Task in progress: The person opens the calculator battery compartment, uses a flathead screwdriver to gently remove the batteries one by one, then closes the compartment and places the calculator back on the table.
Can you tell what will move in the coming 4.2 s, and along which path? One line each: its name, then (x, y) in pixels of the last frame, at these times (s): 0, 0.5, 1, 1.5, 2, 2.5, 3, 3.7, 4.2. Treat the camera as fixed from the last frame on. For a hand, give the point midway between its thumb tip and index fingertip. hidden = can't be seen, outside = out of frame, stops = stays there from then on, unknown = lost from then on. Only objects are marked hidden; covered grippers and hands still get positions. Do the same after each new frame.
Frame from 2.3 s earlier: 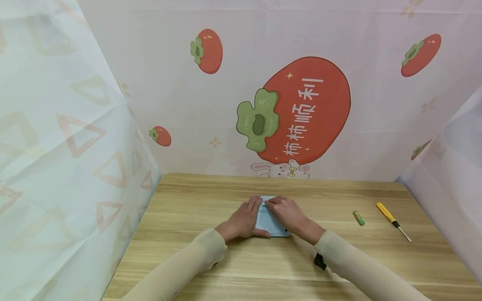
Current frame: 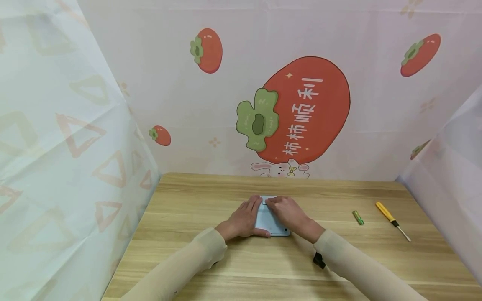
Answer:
left hand: (263, 217) (263, 217) (263, 217) (263, 216) (263, 216) (265, 221) (262, 227) stops
right hand: (264, 205) (264, 206) (265, 204) (265, 204) (268, 203) (274, 199) stops

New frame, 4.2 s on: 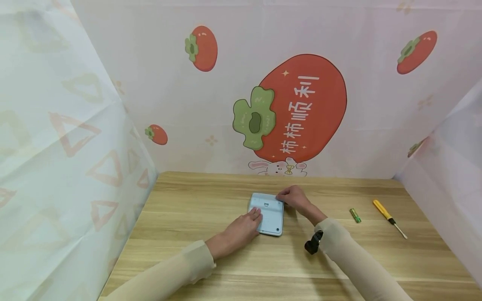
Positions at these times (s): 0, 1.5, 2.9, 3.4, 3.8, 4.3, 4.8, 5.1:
light blue calculator: (266, 214) (264, 211) (263, 193) (267, 190) (267, 193) (266, 198) stops
left hand: (257, 225) (255, 221) (249, 204) (254, 204) (259, 207) (258, 207) (256, 213) (256, 213)
right hand: (274, 199) (274, 193) (271, 181) (274, 178) (274, 181) (272, 183) stops

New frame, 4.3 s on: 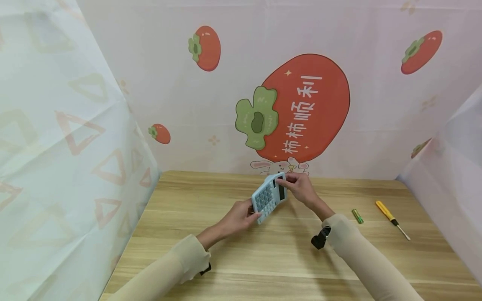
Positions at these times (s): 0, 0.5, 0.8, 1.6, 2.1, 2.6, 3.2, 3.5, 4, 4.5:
light blue calculator: (268, 197) (267, 199) (268, 199) (272, 206) (273, 208) (271, 210) (269, 212) stops
left hand: (260, 207) (258, 212) (258, 213) (258, 212) (258, 220) (254, 221) stops
right hand: (274, 183) (273, 181) (272, 181) (268, 187) (264, 189) (257, 191) (253, 194) stops

